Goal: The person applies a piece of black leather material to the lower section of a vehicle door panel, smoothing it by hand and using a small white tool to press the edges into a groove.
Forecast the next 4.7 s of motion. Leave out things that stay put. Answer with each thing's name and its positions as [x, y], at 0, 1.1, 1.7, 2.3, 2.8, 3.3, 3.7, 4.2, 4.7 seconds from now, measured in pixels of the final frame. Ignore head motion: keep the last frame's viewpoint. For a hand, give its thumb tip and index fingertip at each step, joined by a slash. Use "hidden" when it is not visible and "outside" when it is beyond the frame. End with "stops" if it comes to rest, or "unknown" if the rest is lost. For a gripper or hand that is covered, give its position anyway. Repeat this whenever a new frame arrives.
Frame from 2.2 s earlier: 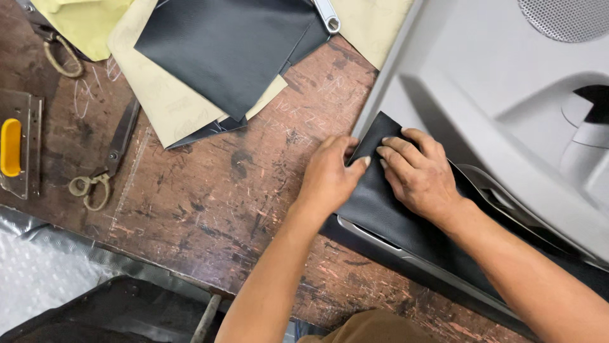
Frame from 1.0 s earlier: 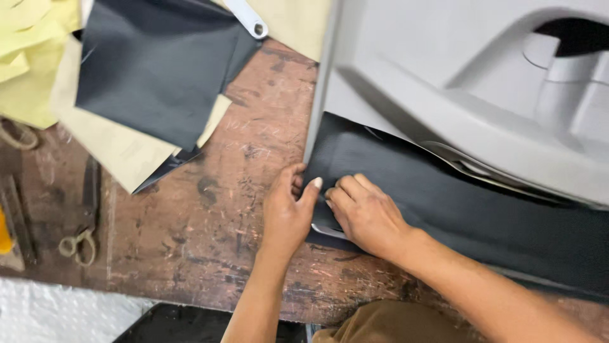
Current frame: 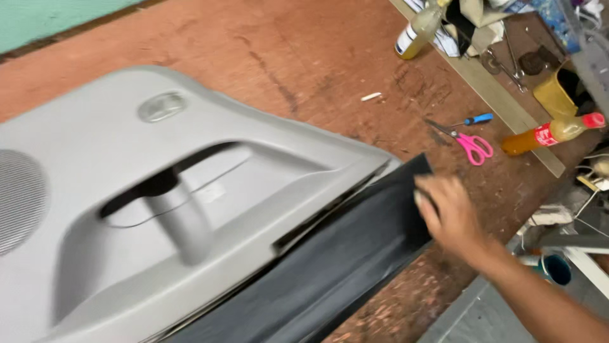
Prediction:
long black leather strip: [295, 286] [278, 291] stops
small white marking stick: [371, 96] [459, 95] [447, 156] [443, 200] [433, 199] [428, 204] [428, 201] [418, 210] [407, 217]
right hand: [407, 196]/[408, 177] [471, 89]/[472, 92] [457, 159]/[455, 154] [458, 197]/[452, 190] [447, 196]/[443, 188] [442, 200]/[445, 195] [443, 199]/[444, 193] [430, 207]/[434, 202] [423, 213]/[429, 208]

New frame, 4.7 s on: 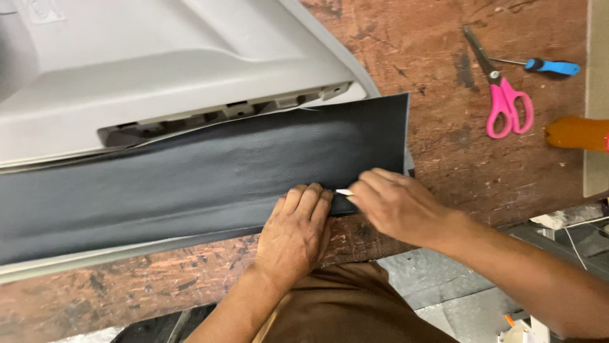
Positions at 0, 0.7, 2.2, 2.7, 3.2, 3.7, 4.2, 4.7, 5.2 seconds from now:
small white marking stick: [346, 192] [348, 192] [294, 204] [238, 218] [90, 235] [147, 230] [11, 242] [69, 232] [44, 235]
left hand: [329, 220]/[325, 189] [314, 225]/[306, 189] [233, 246]/[228, 213] [109, 271]/[88, 237] [109, 271]/[88, 233] outside outside outside outside
right hand: [358, 201]/[368, 200] [352, 202]/[357, 196] [300, 211]/[312, 205] [242, 225]/[252, 216] [94, 236]/[110, 232] [150, 237]/[157, 227] [5, 249]/[24, 239] [67, 243]/[78, 232] [47, 244]/[60, 241]

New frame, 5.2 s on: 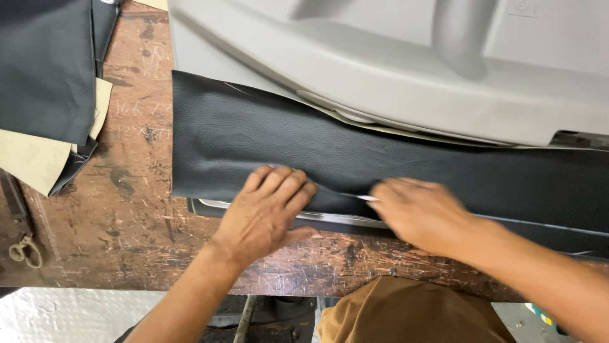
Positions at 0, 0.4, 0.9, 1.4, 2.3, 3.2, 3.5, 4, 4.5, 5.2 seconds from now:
small white marking stick: [368, 198] [345, 195] [376, 207] [302, 179] [273, 170] [247, 170] [253, 173] [208, 169] [193, 169] [247, 156]
left hand: [319, 233]/[313, 181] [312, 210]/[306, 183] [291, 202]/[296, 180] [279, 204]/[284, 178] [240, 197]/[234, 174] [207, 200]/[194, 174] [203, 201]/[189, 177] [196, 196]/[173, 182] [194, 193]/[163, 190] [176, 155]/[139, 148]
right hand: [379, 209]/[388, 209] [352, 203]/[359, 199] [379, 215]/[389, 208] [306, 186]/[315, 180] [280, 176]/[290, 167] [252, 176]/[254, 166] [259, 180]/[262, 169] [215, 175]/[219, 167] [201, 174]/[200, 163] [246, 159]/[251, 152]

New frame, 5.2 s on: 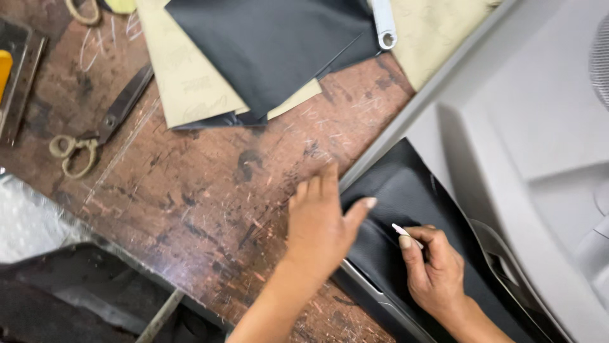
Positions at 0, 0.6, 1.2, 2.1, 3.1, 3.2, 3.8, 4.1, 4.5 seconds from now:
long black leather strip: [476, 286] [478, 292] [495, 298] [486, 309] stops
small white marking stick: [405, 234] [437, 222] [423, 227] [387, 218] [364, 211] [363, 211] [439, 225] [453, 223] [457, 221]
left hand: [371, 198]/[333, 159] [393, 260]/[392, 235] [379, 259]/[385, 222] [369, 236]/[367, 210] [356, 238]/[346, 216] [354, 240]/[347, 215] [410, 227]/[409, 187] [425, 227]/[413, 184] [431, 232]/[418, 188]
right hand: [405, 238]/[409, 234] [438, 230]/[437, 225] [428, 237]/[430, 231] [389, 230]/[399, 226] [370, 217]/[371, 208] [368, 219]/[372, 209] [441, 233]/[446, 226] [451, 228]/[456, 222] [455, 227]/[461, 217]

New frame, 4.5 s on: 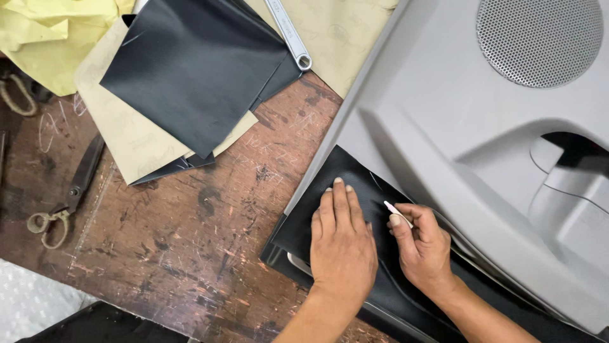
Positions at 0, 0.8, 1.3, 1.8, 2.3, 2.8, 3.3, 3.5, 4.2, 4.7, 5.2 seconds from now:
long black leather strip: [471, 286] [471, 286] [471, 286] [471, 286] [471, 286] [471, 286] [471, 286] [471, 286] [457, 271] [451, 263] [447, 262]
small white marking stick: [396, 212] [334, 174] [339, 180] [310, 228] [319, 220] [386, 204] [349, 237] [349, 235] [315, 223] [311, 222] [320, 224]
left hand: [369, 227]/[346, 190] [345, 224]/[326, 186] [325, 263]/[311, 227] [313, 272]/[302, 238] [317, 274]/[299, 244] [304, 263]/[299, 238] [311, 251]/[308, 227] [310, 238]/[272, 206] [306, 229]/[283, 206] stops
right hand: [394, 217]/[399, 207] [339, 180]/[340, 173] [337, 188]/[341, 183] [313, 233]/[321, 229] [323, 225]/[326, 217] [387, 211]/[388, 202] [352, 246]/[356, 240] [351, 242]/[356, 235] [321, 233]/[328, 228] [316, 231]/[327, 228] [323, 232]/[336, 230]

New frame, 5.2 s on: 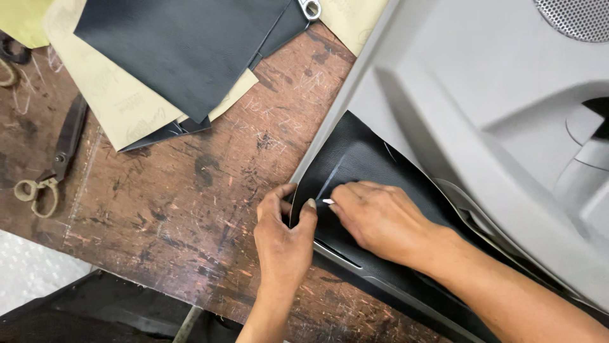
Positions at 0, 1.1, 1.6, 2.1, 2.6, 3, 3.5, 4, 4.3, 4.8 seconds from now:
long black leather strip: [466, 238] [523, 322] stops
small white marking stick: [329, 201] outside [458, 337] [443, 269] [435, 254] [442, 258] [423, 248] [413, 238] [434, 251] [434, 254]
left hand: [310, 204]/[290, 186] [351, 300]/[352, 287] [408, 297]/[417, 256] [404, 280]/[417, 245] [404, 268]/[418, 241] [407, 270]/[419, 243] [407, 269]/[419, 241] [390, 259]/[396, 227] [385, 255]/[390, 224] [385, 259]/[392, 223]
right hand: [333, 210]/[347, 207] outside outside/[462, 332] [440, 278]/[445, 271] [436, 261]/[441, 257] [442, 266]/[447, 261] [423, 253]/[426, 259] [415, 249]/[420, 252] [433, 260]/[442, 265] [435, 262]/[444, 266]

